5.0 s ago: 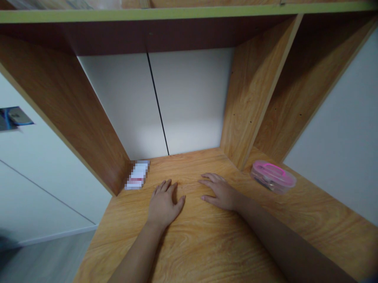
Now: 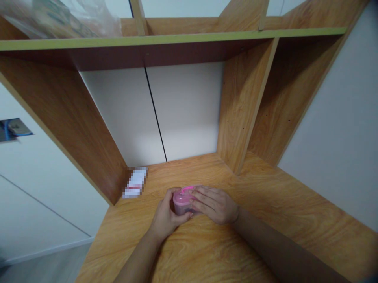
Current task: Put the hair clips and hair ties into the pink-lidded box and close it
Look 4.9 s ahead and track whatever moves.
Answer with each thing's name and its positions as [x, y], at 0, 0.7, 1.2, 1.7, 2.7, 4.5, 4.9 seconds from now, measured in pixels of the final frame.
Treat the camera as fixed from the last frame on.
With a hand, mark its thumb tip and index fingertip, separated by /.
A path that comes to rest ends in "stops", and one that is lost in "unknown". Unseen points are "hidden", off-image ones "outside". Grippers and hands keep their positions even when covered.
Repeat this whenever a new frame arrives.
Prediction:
pink oval tray: [187, 196] [190, 197] [190, 197] [191, 198] [192, 197] [275, 191] [286, 188]
small hair ties: hidden [189, 193] [189, 193] [190, 193] [190, 192] [272, 187] [284, 183]
left hand: [190, 213]/[181, 191] [191, 214]/[168, 178] [191, 215]/[181, 185] [190, 214]/[183, 189] [190, 213]/[183, 188] stops
right hand: [197, 209]/[191, 204] [205, 186]/[199, 181] [203, 187]/[199, 178] [204, 189]/[199, 190] [205, 188]/[203, 190] [289, 188]/[290, 192] [306, 189]/[300, 188]

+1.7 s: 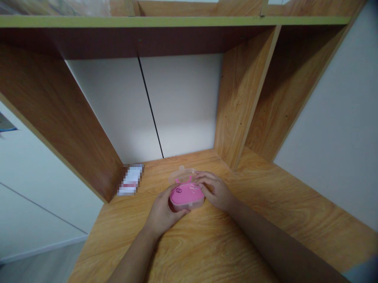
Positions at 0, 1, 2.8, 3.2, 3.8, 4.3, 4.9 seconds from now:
pink oval tray: [187, 194] [188, 193] [272, 186] [283, 183] [256, 188] [238, 185] [236, 182]
small hair ties: [186, 189] [186, 189] [268, 182] [281, 179] [254, 183] [234, 186] [232, 191]
right hand: [201, 186]/[196, 186] [202, 184]/[200, 186] [285, 183]/[285, 187] [301, 184]/[295, 183] [269, 190]/[266, 192] [251, 189]/[245, 188] [251, 187]/[245, 184]

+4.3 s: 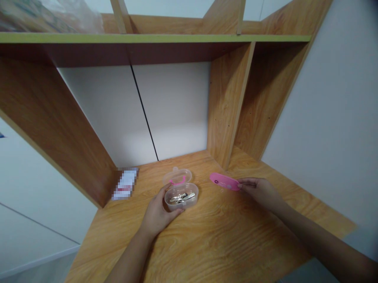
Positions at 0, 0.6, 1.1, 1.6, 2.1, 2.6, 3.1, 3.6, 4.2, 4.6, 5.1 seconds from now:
clear plastic box with pink-handled lid: [181, 197] [182, 196] [182, 196] [182, 196] [181, 194] [183, 192] [183, 191] [185, 189] stops
pink oval tray: [226, 182] [224, 179] [207, 174] [203, 172] [199, 171] stops
silver hair clips: [185, 197] [185, 197] [185, 197] [185, 197] [185, 197] [186, 195] [184, 190] [188, 193] [193, 197] [197, 200] [197, 200]
rose-gold hair clips: hidden hidden hidden hidden hidden [174, 194] [173, 191] [176, 195] [180, 201] [183, 205] [183, 205]
left hand: [181, 210]/[172, 183] [181, 210]/[172, 182] [181, 210]/[172, 183] [181, 210]/[172, 182] [180, 208]/[171, 181] [179, 202]/[163, 177] [172, 196]/[165, 177] [174, 199]/[170, 180] [178, 203]/[168, 179] [178, 204]/[171, 180] [178, 204]/[173, 183]
right hand: [240, 186]/[235, 185] [240, 184]/[235, 181] [216, 170]/[214, 172] [218, 171]/[217, 174] [200, 176]/[198, 178] [193, 184]/[187, 186] [194, 185]/[186, 184] [195, 181]/[192, 189] [197, 185]/[191, 180] [199, 186]/[193, 185] [200, 186]/[197, 184]

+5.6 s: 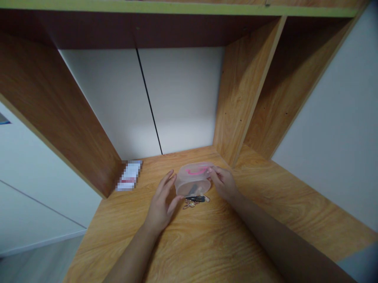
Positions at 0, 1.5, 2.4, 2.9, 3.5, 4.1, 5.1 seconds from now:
clear plastic box with pink-handled lid: [193, 184] [178, 177] [178, 177] [180, 178] [179, 178] [180, 179] [183, 181]
black hair clips: [196, 199] [195, 200] [193, 207] [194, 206] [191, 200] [191, 200] [190, 205]
silver hair clips: [203, 199] [201, 201] [201, 206] [203, 207] [205, 209] stops
left hand: [180, 195]/[176, 176] [172, 186]/[168, 175] [173, 187]/[169, 175] [173, 188]/[170, 176] [173, 187]/[170, 176] [174, 188]/[170, 177] [176, 191]/[174, 178]
right hand: [209, 169]/[205, 177] [195, 209]/[187, 200] [200, 219]/[195, 208] [201, 211]/[200, 211] [192, 196]/[191, 198] [198, 199]/[197, 193] [199, 207]/[197, 205]

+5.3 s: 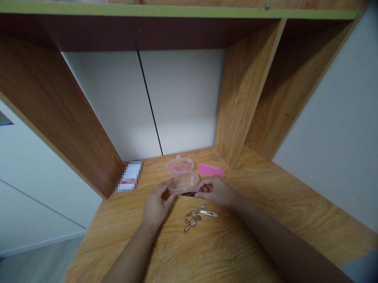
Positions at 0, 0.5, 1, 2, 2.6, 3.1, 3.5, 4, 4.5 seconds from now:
clear plastic box with pink-handled lid: [183, 182] [187, 186] [184, 184] [182, 182] [182, 183] [182, 183] [186, 185] stops
black hair clips: [189, 194] [190, 182] [191, 186] stops
silver hair clips: [205, 211] [205, 211] [205, 211] [208, 211] [205, 204] [202, 198] [194, 180] [192, 180] [190, 186]
left hand: [177, 192]/[174, 179] [180, 196]/[174, 177] [178, 193]/[173, 179] [176, 192]/[171, 179] [176, 192]/[171, 180] [176, 192]/[171, 179] [181, 197]/[173, 178] stops
right hand: [195, 197]/[197, 195] [197, 182]/[197, 181] [198, 184]/[197, 185] [213, 213]/[214, 208] [214, 206]/[208, 204] [210, 201]/[204, 197] [199, 184]/[194, 179] [196, 185]/[192, 181] [196, 187]/[191, 185]

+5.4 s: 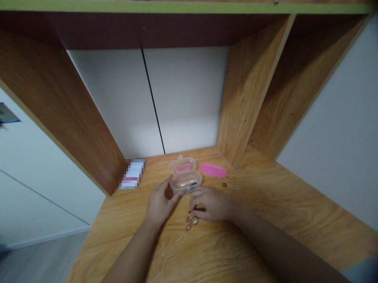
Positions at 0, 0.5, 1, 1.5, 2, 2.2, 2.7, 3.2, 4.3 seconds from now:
rose-gold hair clips: [193, 221] [194, 219] [194, 218] [191, 222] [193, 221] [193, 221] [191, 192] [193, 176] [189, 186]
right hand: [194, 214]/[192, 214] [194, 212]/[191, 212] [195, 209]/[191, 206] [198, 229]/[196, 220] [201, 221]/[197, 218] [201, 220]/[197, 218] [198, 197]/[196, 194] [201, 180]/[199, 179] [226, 170]/[225, 170]

